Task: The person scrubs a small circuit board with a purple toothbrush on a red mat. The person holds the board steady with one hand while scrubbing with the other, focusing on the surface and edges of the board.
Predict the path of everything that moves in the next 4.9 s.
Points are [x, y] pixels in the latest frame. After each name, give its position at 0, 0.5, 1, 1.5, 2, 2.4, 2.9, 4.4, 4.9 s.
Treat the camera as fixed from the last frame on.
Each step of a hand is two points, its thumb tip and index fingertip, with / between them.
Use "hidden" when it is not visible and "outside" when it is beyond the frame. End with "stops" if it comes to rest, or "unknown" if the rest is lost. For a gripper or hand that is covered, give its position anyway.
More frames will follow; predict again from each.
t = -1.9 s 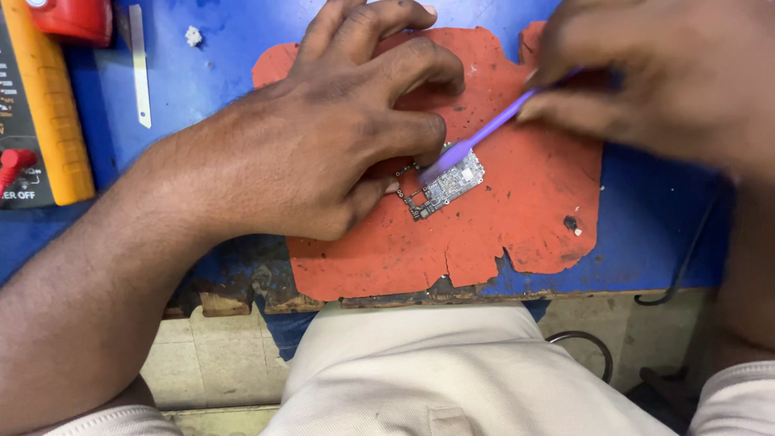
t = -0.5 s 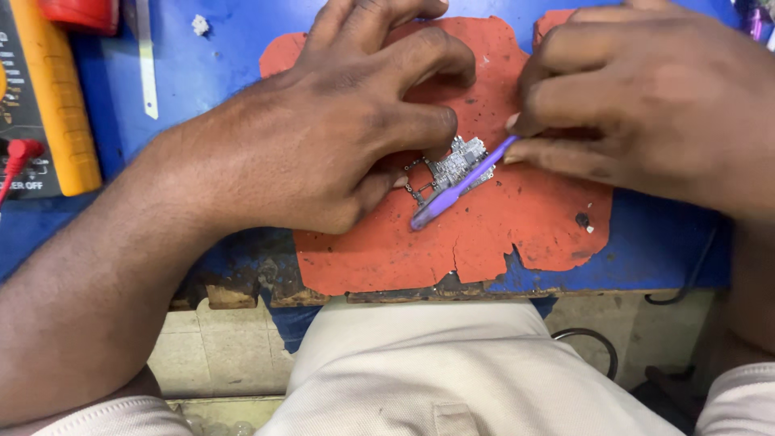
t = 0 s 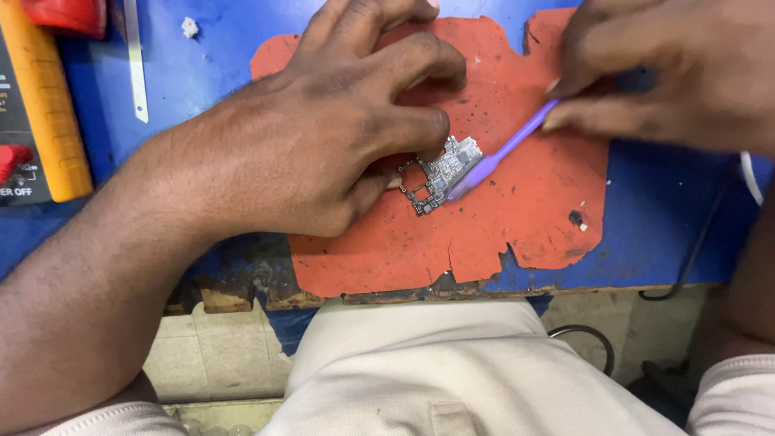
purple toothbrush: [516, 140] [490, 158] [519, 122] [472, 151] [514, 115] [504, 122] [487, 154] [527, 125] [480, 146]
right hand: [549, 131]/[559, 98] [544, 143]/[554, 109] [551, 118]/[564, 86] [545, 134]/[563, 101] [542, 106]/[553, 82] [543, 102]/[553, 74] [548, 139]/[556, 111] [554, 115]/[554, 93] [541, 128]/[553, 100]

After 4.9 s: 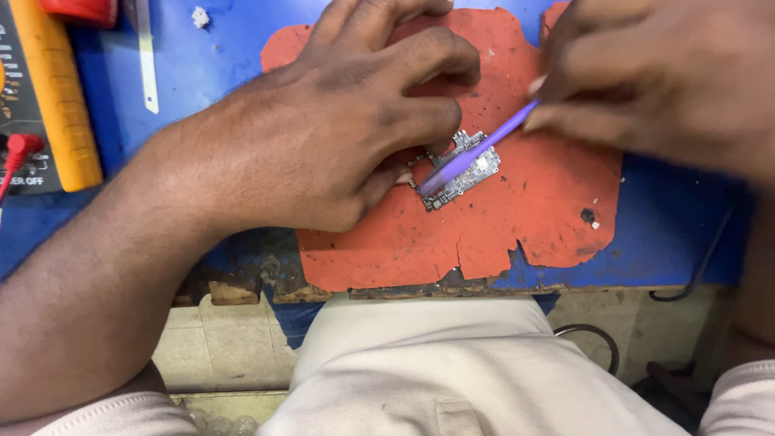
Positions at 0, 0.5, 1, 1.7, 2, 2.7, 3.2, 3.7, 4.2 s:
purple toothbrush: [492, 140] [509, 122] [503, 130] [524, 117] [523, 133] [537, 119] [508, 140] [493, 143] [526, 104]
right hand: [555, 123]/[568, 95] [552, 98]/[566, 71] [561, 116]/[562, 86] [561, 100]/[568, 78] [564, 116]/[578, 90] [565, 109]/[568, 88] [560, 121]/[563, 92] [559, 118]/[563, 95] [556, 86]/[563, 62]

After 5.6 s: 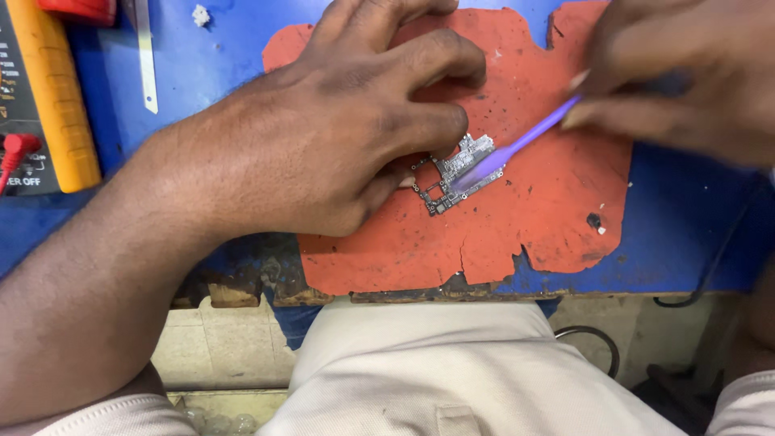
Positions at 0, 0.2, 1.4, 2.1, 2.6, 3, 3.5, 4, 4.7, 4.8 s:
purple toothbrush: [524, 140] [503, 163] [506, 137] [486, 142] [518, 123] [498, 132] [497, 131] [501, 138] [494, 169] [509, 158]
left hand: [411, 180]/[435, 154] [401, 181]/[432, 155] [394, 173]/[434, 151] [390, 174]/[434, 153] [389, 178]/[428, 152] [392, 169]/[432, 146] [390, 175]/[413, 165] [389, 173]/[427, 154] [406, 182]/[443, 150] [395, 180]/[432, 156]
right hand: [570, 120]/[574, 101] [563, 140]/[576, 116] [560, 117]/[566, 95] [558, 121]/[565, 92] [563, 103]/[567, 82] [545, 107]/[550, 79] [551, 119]/[557, 90] [556, 119]/[562, 95] [560, 142]/[570, 118] [566, 145]/[573, 118]

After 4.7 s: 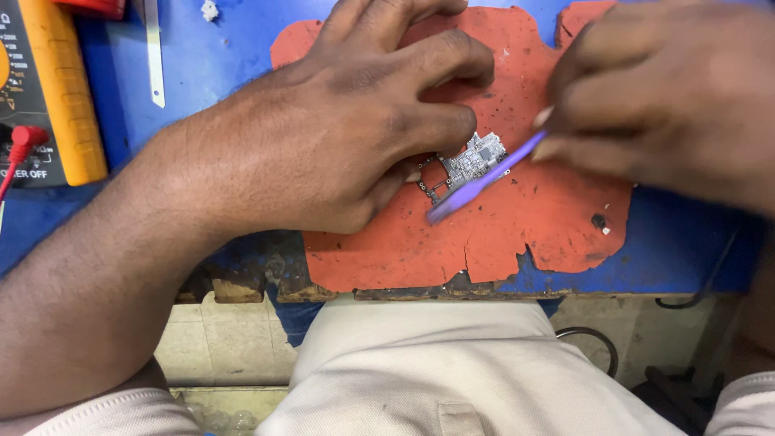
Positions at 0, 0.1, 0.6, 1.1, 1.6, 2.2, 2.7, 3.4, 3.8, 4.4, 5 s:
purple toothbrush: [500, 170] [514, 159] [545, 127] [504, 152] [510, 125] [547, 111] [492, 145] [495, 181] [528, 150] [521, 154] [503, 170]
left hand: [415, 181]/[452, 149] [404, 179]/[441, 155] [410, 179]/[442, 150] [398, 177]/[433, 157] [407, 163]/[449, 136] [407, 163]/[446, 139] [398, 169]/[441, 141] [414, 181]/[450, 151] [410, 180]/[444, 154] [410, 179]/[447, 152] [402, 176]/[443, 149]
right hand: [567, 144]/[576, 120] [572, 147]/[579, 120] [571, 112]/[583, 88] [571, 134]/[579, 111] [559, 102]/[570, 74] [579, 93]/[583, 70] [564, 126]/[572, 102] [563, 158]/[573, 134] [566, 140]/[574, 119] [576, 133]/[583, 111] [559, 154]/[567, 125]

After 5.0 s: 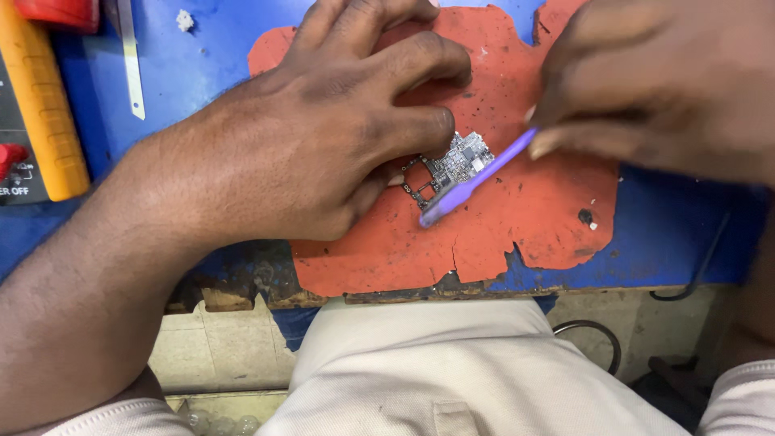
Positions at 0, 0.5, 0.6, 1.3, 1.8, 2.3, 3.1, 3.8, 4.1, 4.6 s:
purple toothbrush: [490, 170] [533, 92] [526, 104] [470, 164] [498, 116] [481, 144] [475, 162] [490, 166] [486, 179] [530, 120]
left hand: [387, 180]/[427, 151] [417, 232]/[416, 127] [414, 218]/[419, 130] [394, 187]/[427, 139] [383, 177]/[430, 136] [387, 181]/[424, 140] [393, 186]/[425, 140] [391, 190]/[426, 135] [391, 192]/[424, 135] [386, 181]/[426, 134]
right hand: [544, 152]/[552, 123] [593, 35]/[586, 18] [581, 56]/[575, 48] [543, 124]/[544, 98] [544, 66]/[533, 65] [549, 108]/[534, 95] [576, 114]/[558, 104] [575, 114]/[554, 109] [591, 123]/[561, 118] [583, 70]/[555, 69]

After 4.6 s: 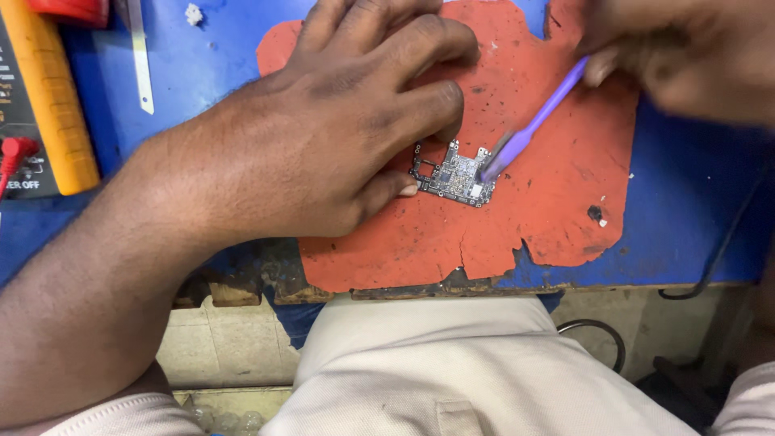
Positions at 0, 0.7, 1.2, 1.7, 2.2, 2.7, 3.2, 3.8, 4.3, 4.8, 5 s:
purple toothbrush: [540, 117] [488, 162] [509, 114] [487, 145] [485, 147] [503, 119] [486, 147] [509, 109] [486, 144] [499, 137] [517, 127]
left hand: [394, 179]/[436, 132] [402, 187]/[439, 135] [398, 186]/[438, 132] [402, 186]/[437, 136] [405, 191]/[438, 137] [401, 186]/[438, 131] [407, 194]/[440, 135] [399, 187]/[437, 132] stops
right hand: [595, 67]/[566, 66] [598, 104]/[564, 98] [569, 67]/[543, 63] [577, 91]/[550, 88] [589, 88]/[562, 91] [585, 75]/[558, 78] [588, 88]/[560, 91] [584, 43]/[556, 46] [587, 96]/[559, 88] [580, 79]/[546, 77] [586, 80]/[565, 69]

